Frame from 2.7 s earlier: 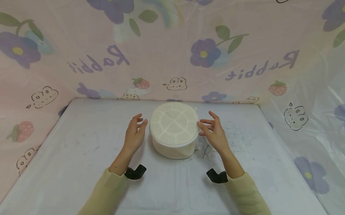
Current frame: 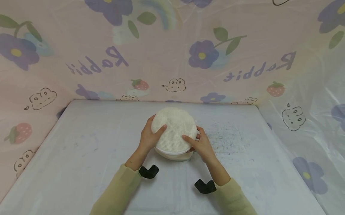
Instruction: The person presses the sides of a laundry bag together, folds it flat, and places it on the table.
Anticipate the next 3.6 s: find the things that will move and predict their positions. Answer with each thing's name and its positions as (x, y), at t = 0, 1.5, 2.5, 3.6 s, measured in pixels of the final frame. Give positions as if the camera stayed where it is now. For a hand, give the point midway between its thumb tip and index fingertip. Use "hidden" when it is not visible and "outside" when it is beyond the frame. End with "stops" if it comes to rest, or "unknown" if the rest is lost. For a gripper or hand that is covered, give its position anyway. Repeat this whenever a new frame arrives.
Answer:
round white mesh laundry bag: (174, 133) (173, 135) (174, 140) (173, 141)
left hand: (162, 120) (169, 126) (170, 131) (170, 134)
right hand: (190, 131) (179, 130) unknown

